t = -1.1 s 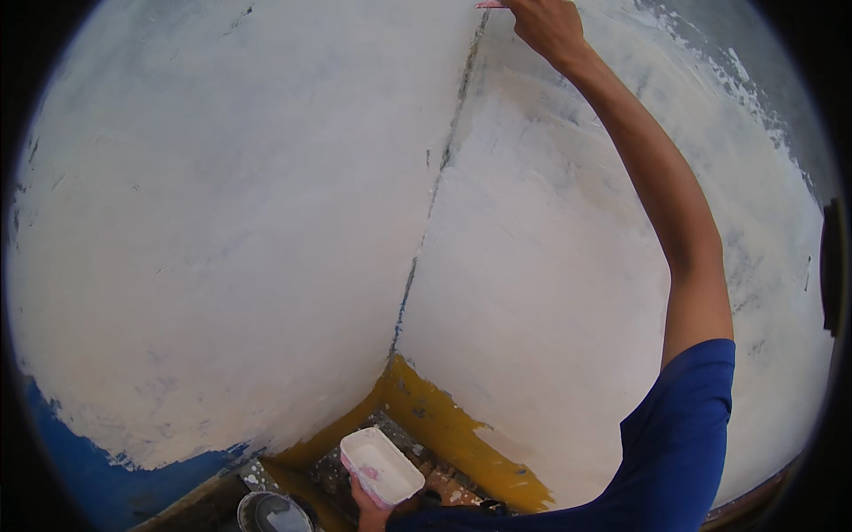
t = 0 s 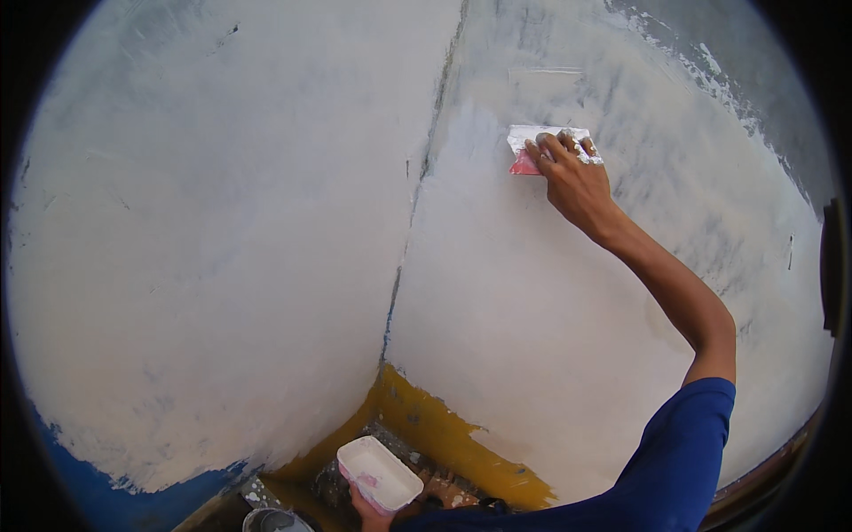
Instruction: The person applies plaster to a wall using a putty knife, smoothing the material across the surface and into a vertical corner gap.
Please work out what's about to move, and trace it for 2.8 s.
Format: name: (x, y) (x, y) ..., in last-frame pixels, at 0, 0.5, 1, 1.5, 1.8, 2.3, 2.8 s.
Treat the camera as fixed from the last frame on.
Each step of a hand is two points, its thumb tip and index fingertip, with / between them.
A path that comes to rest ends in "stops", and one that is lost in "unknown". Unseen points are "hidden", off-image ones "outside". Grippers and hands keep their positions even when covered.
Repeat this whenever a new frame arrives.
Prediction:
red plaster-covered putty knife: (550, 149) (537, 59) (573, 140) (569, 145) (566, 148) (540, 166) (524, 179)
right hand: (557, 166)/(532, 144) (537, 72)/(526, 60) (570, 168)/(550, 135) (652, 25)/(640, 14) (564, 169)/(553, 145) (543, 187)/(525, 160) (523, 202)/(511, 175)

